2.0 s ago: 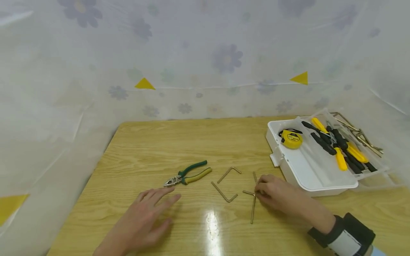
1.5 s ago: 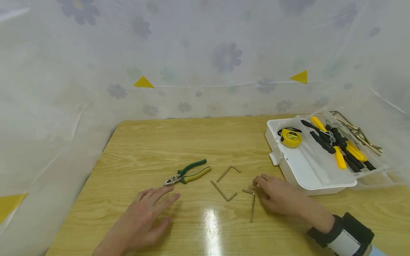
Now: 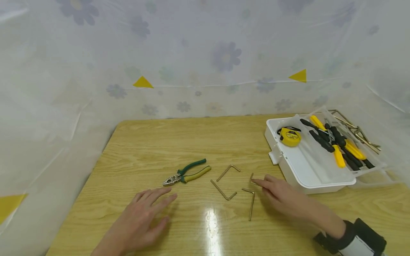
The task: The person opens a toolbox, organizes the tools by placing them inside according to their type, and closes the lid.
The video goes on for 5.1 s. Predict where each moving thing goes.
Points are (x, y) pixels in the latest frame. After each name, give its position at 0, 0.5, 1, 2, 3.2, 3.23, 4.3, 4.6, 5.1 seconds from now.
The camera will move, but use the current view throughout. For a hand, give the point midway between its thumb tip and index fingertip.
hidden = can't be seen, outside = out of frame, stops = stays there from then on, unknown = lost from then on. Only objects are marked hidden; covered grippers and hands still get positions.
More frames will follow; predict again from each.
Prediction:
brass hex key: (255, 183) (254, 190) (257, 185) (296, 149) (374, 137) (374, 137) (361, 131) (360, 125) (361, 118)
left hand: (174, 207) (174, 207) (174, 206) (193, 204) (201, 207) (202, 208) (199, 207) stops
right hand: (259, 185) (266, 197) (267, 188) (311, 159) (390, 146) (391, 146) (377, 136) (379, 131) (375, 121)

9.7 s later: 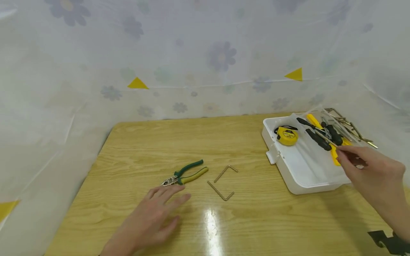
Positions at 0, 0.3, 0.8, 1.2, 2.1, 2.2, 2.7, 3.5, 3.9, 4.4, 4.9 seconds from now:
brass hex key: (327, 140) (356, 136) (372, 137) (368, 142) hidden hidden hidden hidden hidden hidden hidden
brass hex key: (224, 171) (224, 171) (224, 171) (224, 171) (224, 171) (224, 171) (224, 171) (241, 180) (236, 185) (241, 175) (252, 167)
brass hex key: (218, 193) (218, 193) (218, 193) (218, 193) (218, 193) (218, 193) (218, 193) (240, 182) (232, 178) (236, 180) (236, 180)
left hand: (187, 208) (192, 212) (201, 219) (200, 219) (189, 215) (182, 211) (172, 209) (172, 210) (172, 210) (172, 210) (177, 210)
right hand: (341, 149) (371, 143) (386, 144) (382, 146) (369, 140) (337, 143) (225, 184) (243, 185) (238, 181) (251, 181) (261, 174)

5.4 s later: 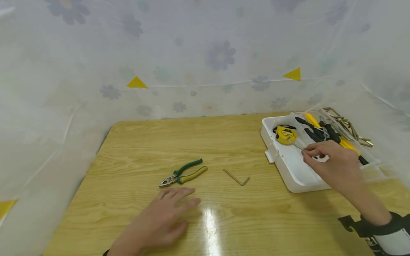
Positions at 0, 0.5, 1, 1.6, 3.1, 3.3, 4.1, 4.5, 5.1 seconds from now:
brass hex key: (296, 146) (345, 136) (360, 133) (354, 135) hidden hidden hidden hidden hidden
brass hex key: (235, 178) (235, 178) (235, 178) (235, 178) (223, 189) (222, 193) (238, 197) (242, 197) (255, 175)
left hand: (195, 211) (215, 219) (218, 222) (215, 220) (176, 207) (176, 207) (177, 208) (175, 208) (179, 207)
right hand: (307, 156) (356, 146) (372, 143) (365, 138) (225, 192) (232, 185) (248, 197) (259, 200) (273, 183)

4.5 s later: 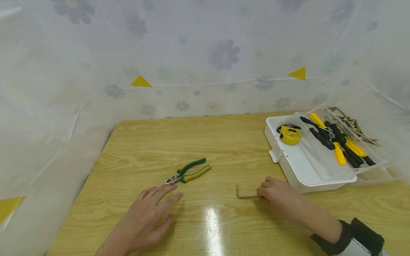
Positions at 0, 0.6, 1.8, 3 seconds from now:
brass hex key: (245, 197) (259, 175) (367, 141) hidden
left hand: (179, 206) (183, 206) (213, 214) (186, 203)
right hand: (262, 200) (277, 183) (384, 144) unknown

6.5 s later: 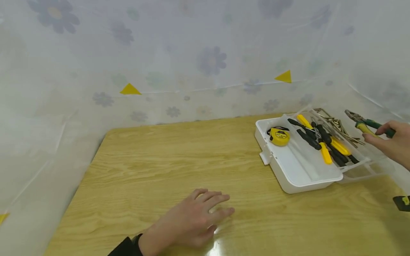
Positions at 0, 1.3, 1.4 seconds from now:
green and yellow pliers: (365, 124) (359, 129) (358, 129)

